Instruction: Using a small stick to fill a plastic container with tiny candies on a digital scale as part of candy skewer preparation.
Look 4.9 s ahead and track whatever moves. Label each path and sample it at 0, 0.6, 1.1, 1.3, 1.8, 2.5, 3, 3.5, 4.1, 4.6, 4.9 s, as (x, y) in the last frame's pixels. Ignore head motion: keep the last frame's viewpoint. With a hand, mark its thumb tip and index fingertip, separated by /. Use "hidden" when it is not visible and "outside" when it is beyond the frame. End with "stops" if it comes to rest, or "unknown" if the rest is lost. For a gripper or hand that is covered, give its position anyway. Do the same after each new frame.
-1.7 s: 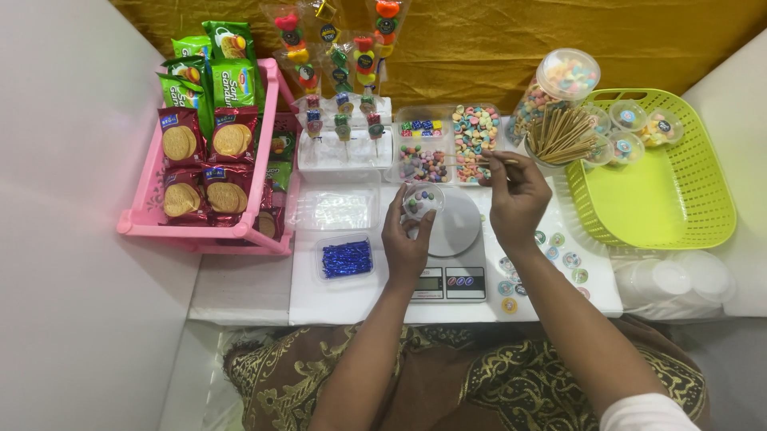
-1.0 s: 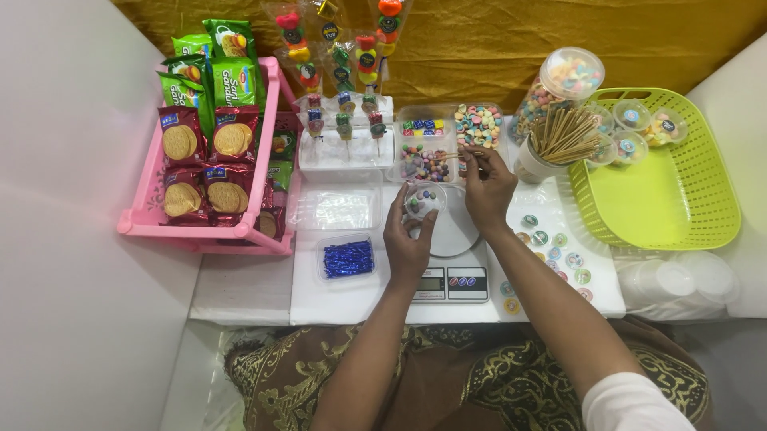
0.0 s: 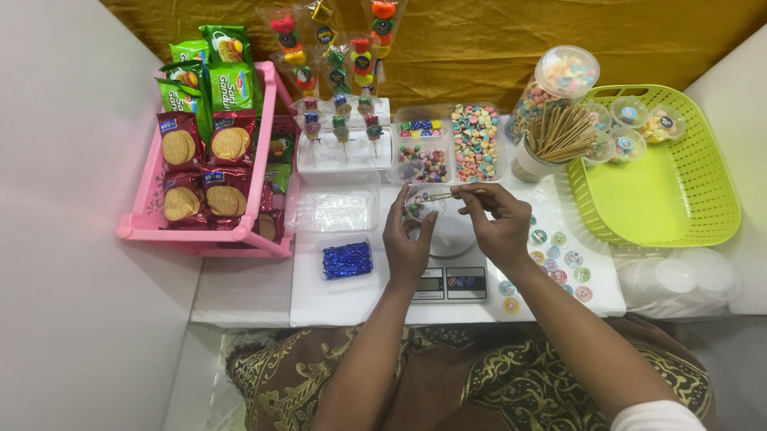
pair of thin wooden sticks: (458, 194) (480, 154) (461, 173) (461, 174) (470, 168) (460, 194) (468, 167) (472, 168) (462, 199) (471, 163) (461, 166)
right hand: (460, 192)/(460, 190) (494, 155)/(494, 150) (470, 168)/(470, 165) (467, 169)/(468, 167) (482, 166)/(480, 163) (470, 191)/(469, 187) (475, 165)/(474, 162) (483, 166)/(482, 163) (465, 196)/(464, 192) (479, 157)/(481, 153) (469, 162)/(468, 158)

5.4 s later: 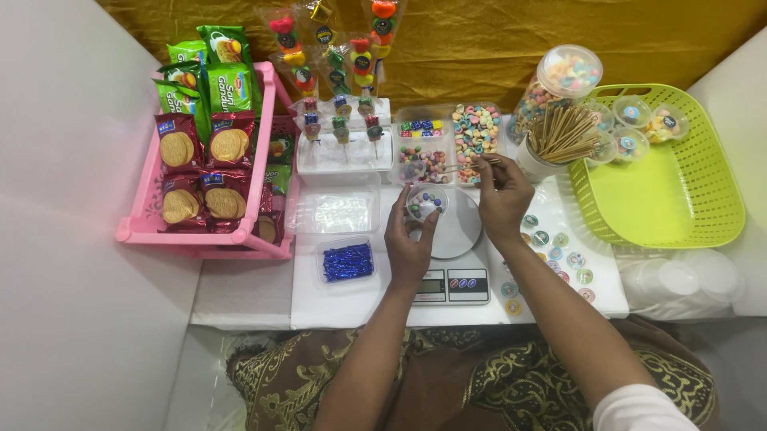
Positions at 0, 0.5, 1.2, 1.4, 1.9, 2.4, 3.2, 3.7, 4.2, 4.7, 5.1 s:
pair of thin wooden sticks: (471, 166) (452, 193) (466, 160) (464, 162) (486, 158) (469, 184) (456, 150) (473, 149) (460, 184) (489, 143) (465, 148)
left hand: (437, 212)/(407, 186) (438, 211)/(407, 185) (438, 212)/(409, 184) (438, 211)/(409, 184) (437, 211)/(408, 185) (438, 210)/(408, 184) (426, 210)/(397, 184) (422, 210)/(396, 185) (422, 211)/(398, 185) (421, 211)/(398, 184) (414, 211)/(390, 186)
right hand: (481, 161)/(480, 156) (463, 185)/(466, 182) (476, 158)/(476, 153) (472, 160)/(471, 156) (505, 154)/(505, 151) (484, 175)/(483, 171) (465, 148)/(463, 145) (491, 146)/(490, 142) (466, 177)/(467, 174) (517, 141)/(514, 135) (480, 146)/(480, 142)

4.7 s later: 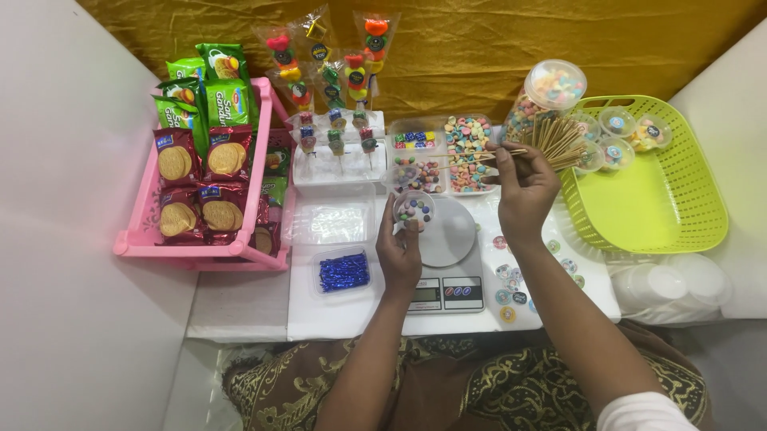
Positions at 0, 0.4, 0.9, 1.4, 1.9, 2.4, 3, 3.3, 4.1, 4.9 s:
small clear plastic cup with hinged lid: (413, 210) (407, 208) (397, 212) (398, 214) (403, 210) stops
pair of thin wooden sticks: (477, 154) (455, 159) (430, 165) (444, 164) (445, 166) (436, 198) (443, 165) (445, 166) (455, 182) (445, 171)
left hand: (415, 220)/(391, 195) (408, 221)/(384, 197) (401, 224)/(374, 202) (401, 225)/(373, 204) (410, 222)/(382, 198) stops
right hand: (503, 152)/(500, 147) (469, 157)/(469, 153) (433, 164)/(432, 160) (452, 159)/(450, 156) (456, 162)/(454, 157) (455, 187)/(455, 184) (454, 163)/(454, 158) (457, 165)/(456, 160) (465, 174)/(465, 169) (455, 170)/(454, 165)

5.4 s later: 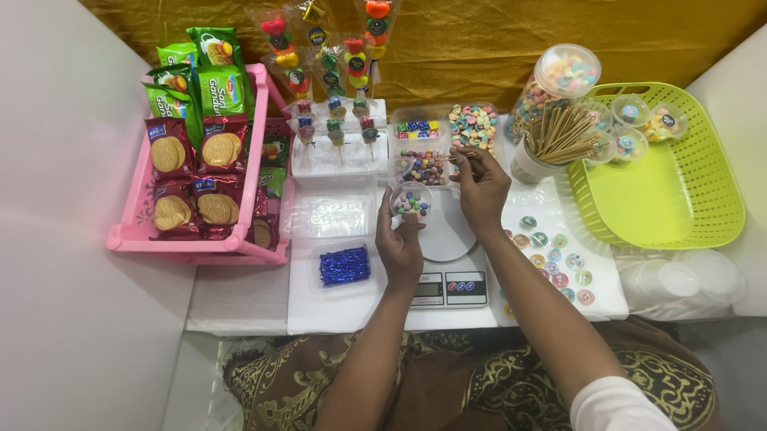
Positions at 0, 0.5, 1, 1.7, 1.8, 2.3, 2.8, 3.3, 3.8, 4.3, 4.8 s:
small clear plastic cup with hinged lid: (412, 201) (412, 202) (413, 201) (412, 200) (413, 202) (413, 201) (414, 202) (431, 204) (393, 195) (400, 197) (403, 199)
pair of thin wooden sticks: (446, 158) (448, 158) (452, 190) (448, 155) (444, 156) (440, 164) (478, 161) (497, 185) (459, 169) (453, 175) (461, 186)
left hand: (413, 213)/(388, 188) (414, 214)/(390, 189) (415, 213)/(389, 189) (413, 213)/(389, 187) (413, 214)/(388, 188) (415, 214)/(389, 188) (418, 213)/(394, 185) (437, 218)/(414, 182) (397, 209)/(372, 177) (407, 212)/(383, 180) (409, 213)/(385, 180)
right hand: (457, 155)/(454, 151) (462, 154)/(459, 150) (467, 181)/(467, 177) (457, 153)/(455, 149) (453, 154)/(451, 150) (451, 162)/(449, 157) (505, 158)/(504, 152) (523, 182)/(522, 175) (472, 170)/(471, 166) (465, 172)/(464, 168) (481, 177)/(484, 173)

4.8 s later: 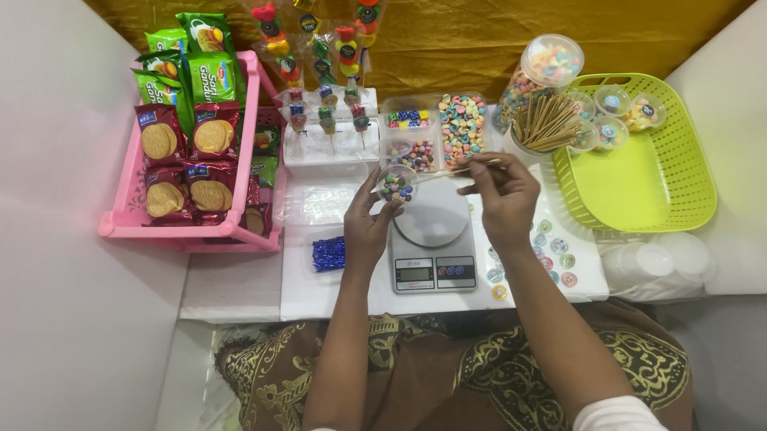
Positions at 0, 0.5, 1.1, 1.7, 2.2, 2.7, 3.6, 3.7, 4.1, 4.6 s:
small clear plastic cup with hinged lid: (397, 186) (395, 184) (395, 184) (400, 186) (398, 184) (398, 185) (396, 184) (393, 182) (403, 185) (419, 195)
pair of thin wooden sticks: (453, 171) (457, 152) (454, 158) (432, 183) (461, 149) (463, 153) (462, 143) (435, 152) (407, 160) (411, 166)
left hand: (402, 199)/(379, 168) (399, 197)/(376, 167) (400, 197)/(377, 166) (403, 199)/(382, 168) (401, 197)/(380, 168) (402, 196)/(381, 167) (398, 197)/(377, 165) (394, 196)/(372, 165) (403, 201)/(381, 165) (420, 208)/(399, 172)
right hand: (472, 161)/(475, 158) (468, 149)/(469, 143) (466, 154)/(468, 150) (437, 180)/(436, 173) (474, 145)/(474, 140) (477, 151)/(476, 148) (470, 143)/(468, 139) (448, 156)/(442, 150) (425, 184)/(411, 175) (484, 153)/(454, 133)

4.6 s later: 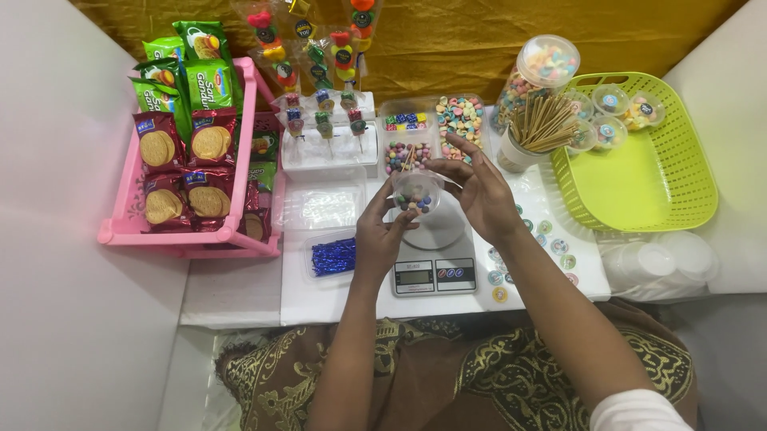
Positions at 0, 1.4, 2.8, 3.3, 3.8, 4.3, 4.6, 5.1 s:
small clear plastic cup with hinged lid: (416, 198) (435, 235) (443, 247) (432, 238) (402, 227) stops
left hand: (417, 211)/(396, 175) (422, 199)/(437, 223) (435, 215)/(436, 219) (420, 207)/(429, 218) (390, 198)/(403, 212) stops
right hand: (480, 155)/(450, 135) (443, 211)/(439, 216) (451, 213)/(450, 234) (453, 210)/(439, 225) (452, 271)/(461, 273) (451, 267)/(458, 270) (448, 268)/(454, 270) (447, 268)/(449, 269)

